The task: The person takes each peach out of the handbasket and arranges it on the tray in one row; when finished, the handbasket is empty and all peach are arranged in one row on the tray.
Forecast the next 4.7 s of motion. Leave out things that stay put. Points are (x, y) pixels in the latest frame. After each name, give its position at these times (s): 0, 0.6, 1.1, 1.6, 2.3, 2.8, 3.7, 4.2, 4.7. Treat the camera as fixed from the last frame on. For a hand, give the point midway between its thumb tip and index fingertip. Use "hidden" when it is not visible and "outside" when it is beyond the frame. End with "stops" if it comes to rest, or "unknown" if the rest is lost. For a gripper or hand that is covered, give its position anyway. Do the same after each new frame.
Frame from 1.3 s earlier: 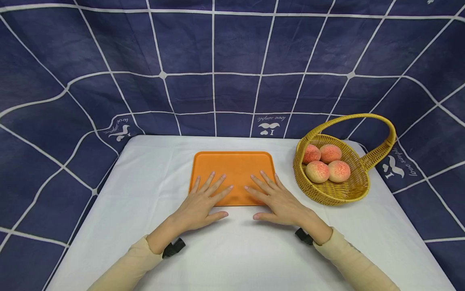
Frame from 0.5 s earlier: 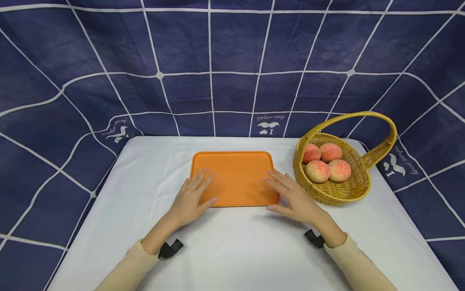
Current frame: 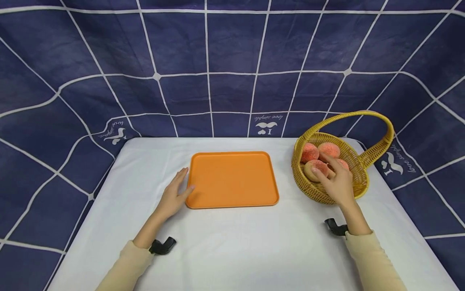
yellow-pink peach: (315, 170) (315, 170) (314, 170) (314, 171) (313, 171) (316, 168) (303, 167) (251, 161) (213, 157)
right hand: (316, 162) (321, 162) (318, 166) (319, 168) (316, 168) (320, 166) (307, 165) (252, 160) (212, 155)

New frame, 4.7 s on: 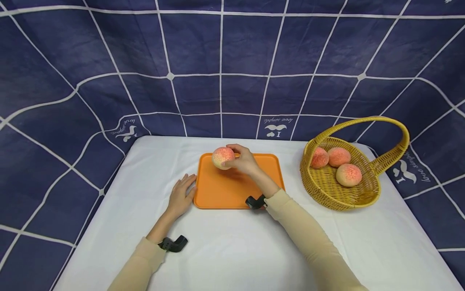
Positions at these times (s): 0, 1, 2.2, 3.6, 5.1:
yellow-pink peach: (223, 158) (208, 165) stops
right hand: (221, 155) (204, 163) (214, 165) (357, 160) (351, 171)

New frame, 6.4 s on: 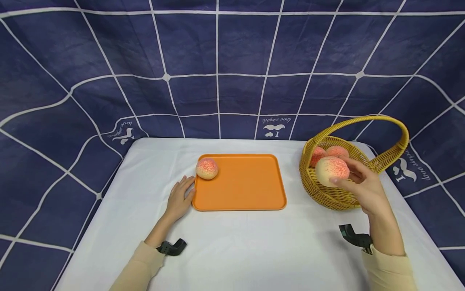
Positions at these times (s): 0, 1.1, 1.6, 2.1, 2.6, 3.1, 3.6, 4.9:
yellow-pink peach: (332, 171) (238, 165) (230, 167) stops
right hand: (337, 168) (234, 162) (226, 164) (224, 165) (225, 165) (244, 165) (292, 174) (328, 146)

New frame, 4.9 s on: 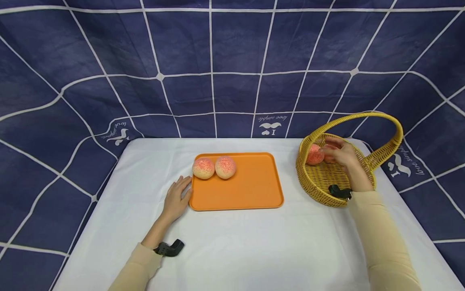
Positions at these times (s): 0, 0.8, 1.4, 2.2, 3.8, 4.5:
reddish-pink peach: (314, 154) (314, 154) (315, 154) (337, 152) (249, 166) (247, 166)
right hand: (324, 144) (315, 150) (315, 151) (342, 148) (248, 164) (246, 164)

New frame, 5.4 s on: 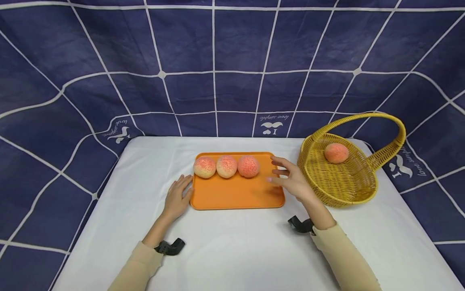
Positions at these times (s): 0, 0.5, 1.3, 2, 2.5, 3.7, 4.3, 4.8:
pink peach: (336, 153) (336, 153) (336, 153) (334, 152) (330, 151) (344, 142) (341, 163) (291, 168)
right hand: (269, 168) (331, 147) (345, 140) (340, 148) (334, 151) (349, 140) (347, 162) (294, 168)

